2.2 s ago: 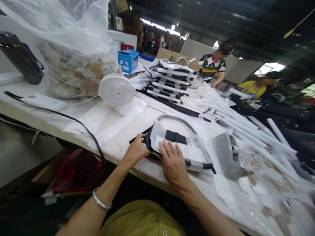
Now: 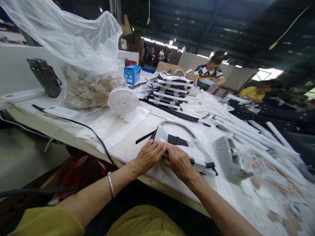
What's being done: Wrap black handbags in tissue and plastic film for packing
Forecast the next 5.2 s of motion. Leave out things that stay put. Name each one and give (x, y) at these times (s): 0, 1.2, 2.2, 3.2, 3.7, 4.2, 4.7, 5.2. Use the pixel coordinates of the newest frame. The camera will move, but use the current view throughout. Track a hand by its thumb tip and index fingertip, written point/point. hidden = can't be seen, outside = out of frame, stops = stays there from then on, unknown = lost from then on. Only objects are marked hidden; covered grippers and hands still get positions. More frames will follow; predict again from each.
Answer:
black handbag wrapped in white tissue: (178, 149) hidden (163, 147) hidden (173, 132) (173, 127) (170, 121) (173, 123)
translucent white tissue strip: hidden (124, 132) (124, 133) (228, 220) (191, 175) (176, 156) (171, 151) (173, 176)
right hand: (167, 155)/(165, 147) (122, 135)/(125, 135) (132, 120)/(137, 123) outside/(222, 221) unknown

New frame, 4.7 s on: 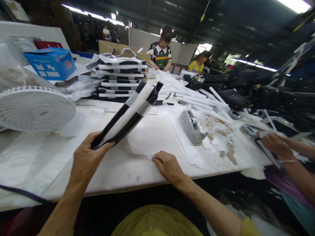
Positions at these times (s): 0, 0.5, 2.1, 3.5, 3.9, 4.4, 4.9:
black handbag wrapped in white tissue: (127, 117) (131, 117) (142, 141) (152, 135) stops
translucent white tissue strip: (140, 147) (149, 171) (133, 127) (142, 178) (135, 181) (134, 176) (134, 176)
left hand: (112, 140)/(105, 133) (115, 141)/(109, 133) (132, 157)/(140, 149) (136, 147)/(141, 136) (132, 154)/(141, 146) (130, 155)/(136, 143) (132, 154)/(135, 144)
right hand: (152, 160)/(151, 163) (152, 181)/(148, 193) (128, 119)/(129, 119) (152, 183)/(144, 181) (145, 194)/(144, 198) (131, 136)/(131, 129) (138, 149)/(137, 150)

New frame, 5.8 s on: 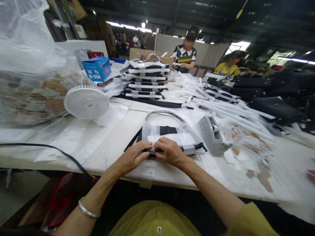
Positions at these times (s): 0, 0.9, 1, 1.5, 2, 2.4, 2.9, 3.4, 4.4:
translucent white tissue strip: (148, 170) (147, 178) (149, 180) (155, 168) (154, 146) (154, 142) (155, 143) (155, 142) (154, 136)
left hand: (147, 153)/(153, 147) (150, 151)/(154, 150) (150, 151)/(154, 150) (148, 153)/(154, 150) (153, 149)/(151, 151) (149, 143)/(151, 149) (151, 142)/(150, 148) (151, 142)/(152, 143) (157, 152)/(161, 145)
right hand: (157, 151)/(156, 152) (152, 174)/(146, 173) (155, 174)/(149, 176) (161, 160)/(151, 163) (153, 141)/(154, 144) (153, 137)/(154, 139) (155, 137)/(157, 139) (155, 137)/(157, 138) (164, 127)/(164, 128)

